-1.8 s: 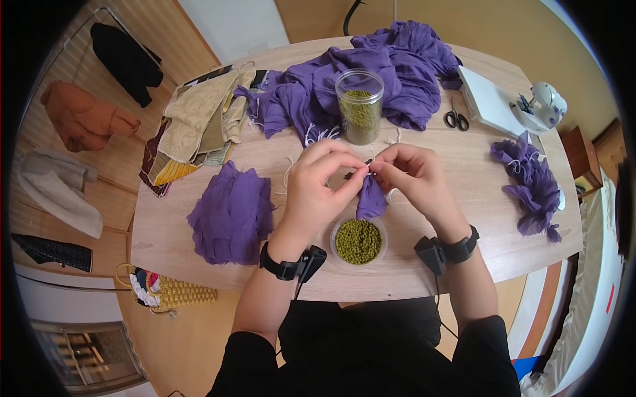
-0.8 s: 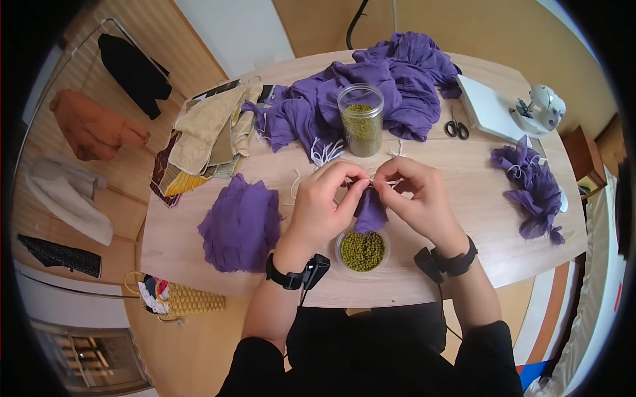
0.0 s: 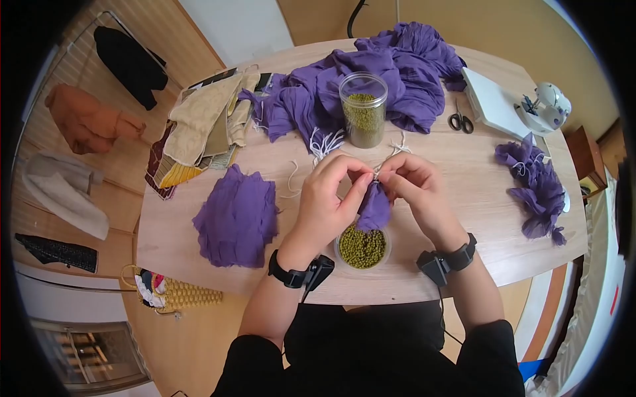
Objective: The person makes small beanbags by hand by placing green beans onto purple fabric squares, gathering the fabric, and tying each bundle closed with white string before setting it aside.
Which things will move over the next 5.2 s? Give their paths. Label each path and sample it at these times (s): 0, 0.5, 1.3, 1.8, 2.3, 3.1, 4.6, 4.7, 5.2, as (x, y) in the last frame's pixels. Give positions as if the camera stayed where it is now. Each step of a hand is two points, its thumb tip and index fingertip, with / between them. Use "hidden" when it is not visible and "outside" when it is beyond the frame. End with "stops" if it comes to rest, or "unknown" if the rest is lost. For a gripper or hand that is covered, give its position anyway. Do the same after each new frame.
purple fabric bundle: (374, 205) (375, 207) (366, 187) (359, 202) (418, 157) hidden hidden hidden hidden
purple fabric square: hidden hidden hidden hidden hidden hidden (346, 188) (362, 177) (370, 177)
left hand: (367, 176)/(365, 173) (370, 180)/(366, 172) (346, 164)/(341, 162) (354, 169)/(354, 167) (350, 161)/(352, 158) (303, 163)/(304, 162) (334, 154)/(328, 145) (352, 152)/(347, 141) (344, 154)/(335, 147)
right hand: (384, 175)/(380, 175) (385, 172)/(379, 174) (387, 171)/(383, 171) (380, 191)/(367, 161) (437, 153)/(436, 150) (458, 169)/(458, 168) (360, 159)/(352, 164) (382, 154)/(369, 152) (376, 164)/(375, 153)

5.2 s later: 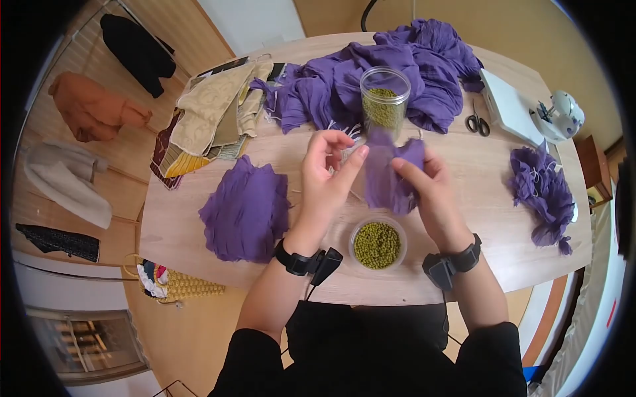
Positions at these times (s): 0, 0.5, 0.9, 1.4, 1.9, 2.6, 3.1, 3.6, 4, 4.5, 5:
purple fabric square: (390, 176) (363, 178) (359, 160) (350, 153) (351, 152) (358, 159) (362, 174) (363, 173) (344, 169) (337, 170) (364, 167)
pinch of green beans: hidden hidden hidden hidden hidden (368, 239) (364, 202) (360, 167) hidden hidden hidden
left hand: (364, 151)/(354, 143) (327, 140)/(392, 148) (336, 147)/(370, 137) (320, 138)/(350, 121) (315, 138)/(348, 121) (330, 143)/(362, 130) (337, 145)/(368, 134) (335, 146)/(361, 135) (331, 143)/(344, 147) (322, 138)/(344, 145) (340, 140)/(378, 153)
right hand: (397, 163)/(395, 151) (380, 200)/(379, 193) (370, 206)/(366, 199) (383, 249)/(382, 241) (384, 255)/(386, 249) (380, 238)/(369, 233) (361, 161)/(362, 160) (363, 154)/(357, 147) (389, 173)/(377, 158) (368, 201)/(355, 180) (376, 182)/(370, 174)

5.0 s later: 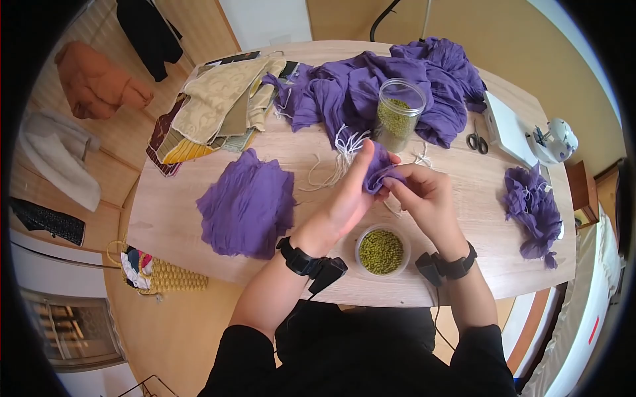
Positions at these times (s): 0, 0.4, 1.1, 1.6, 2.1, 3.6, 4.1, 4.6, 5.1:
purple fabric square: (380, 171) (384, 183) (367, 170) (374, 171) (366, 171) (389, 160) (380, 163) (382, 168) (373, 162)
left hand: (362, 143)/(393, 159) (419, 209)/(407, 194) (378, 154)/(412, 158) (387, 159)/(410, 170) (374, 149)/(379, 184) (414, 188)/(417, 159) (390, 163)/(408, 178) (393, 164)/(407, 181) (382, 157)/(399, 179)
right hand: (389, 186)/(384, 178) (398, 177)/(392, 168) (377, 206)/(386, 179) (387, 198)/(381, 191) (382, 192)/(376, 206) (409, 169)/(395, 182) (389, 182)/(377, 184) (395, 182)/(385, 197) (382, 199)/(372, 203)

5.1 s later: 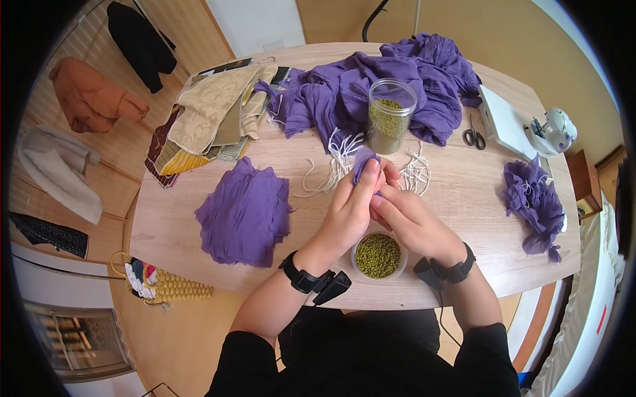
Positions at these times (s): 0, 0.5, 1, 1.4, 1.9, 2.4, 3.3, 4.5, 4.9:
purple fabric square: (364, 166) (386, 156) (372, 157) (348, 144) (354, 145) (363, 148) (364, 147) (406, 216) (397, 187)
white string: hidden hidden hidden hidden (397, 186) (406, 169) (389, 175) (398, 208) (380, 216)
left hand: (372, 160)/(392, 181) (386, 169)/(409, 160) (385, 173)/(401, 174) (362, 153)/(374, 151) (365, 154)/(379, 157) (375, 156)/(386, 158) (375, 156)/(389, 161) (393, 226)/(403, 212) (397, 202)/(399, 208)
right hand: (375, 203)/(365, 207) (400, 174)/(397, 200) (390, 180)/(380, 200) (412, 171)/(402, 171) (400, 184)/(402, 179) (416, 165)/(416, 165) (400, 183)/(397, 183) (404, 196)/(406, 192) (414, 187)/(413, 184)

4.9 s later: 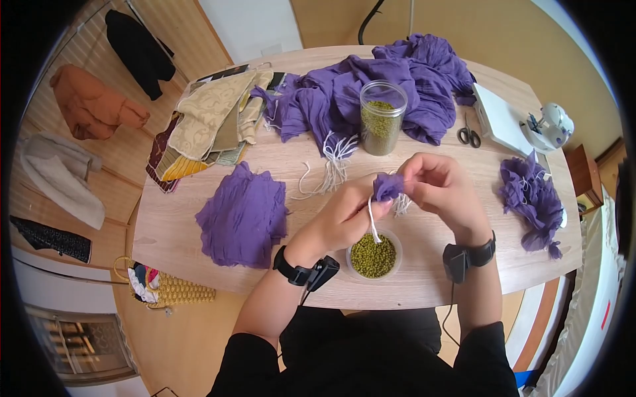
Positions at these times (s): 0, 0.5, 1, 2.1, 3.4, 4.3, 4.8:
purple fabric square: (388, 187) (376, 177) (379, 203) (347, 168) (389, 165) (379, 203) (383, 206)
white string: (372, 215) (391, 195) (392, 186) (373, 182) (382, 178) (395, 178) (378, 183)
left hand: (388, 201)/(390, 207) (376, 201)/(386, 197) (386, 209)/(386, 208) (358, 166)/(387, 162) (372, 170)/(376, 176) (394, 192)/(382, 188) (390, 187)/(381, 184)
right hand: (404, 186)/(404, 183) (395, 194)/(391, 192) (413, 179)/(408, 178) (378, 197)/(378, 183) (389, 177)/(383, 175) (395, 179)/(399, 185) (394, 181)/(389, 183)

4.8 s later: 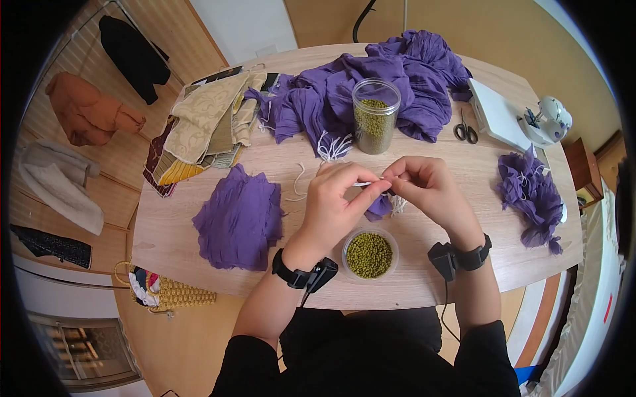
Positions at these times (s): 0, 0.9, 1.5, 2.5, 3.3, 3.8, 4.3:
purple fabric square: (378, 206) (371, 202) (378, 208) (375, 201) (377, 190) (364, 179) (362, 175)
white string: (372, 183) (380, 168) (379, 171) (378, 172) (380, 172) (372, 168) (367, 165)
left hand: (384, 187)/(374, 184) (374, 175)/(376, 171) (376, 186)/(371, 183) (369, 177)/(366, 175) (373, 177)/(369, 170) (359, 172)/(353, 169) (349, 167)/(343, 166)
right hand: (389, 180)/(384, 182) (385, 178)/(381, 179) (385, 178)/(384, 182) (385, 177)/(385, 173) (389, 172)/(381, 172) (390, 168)/(385, 169) (391, 173)/(387, 164)

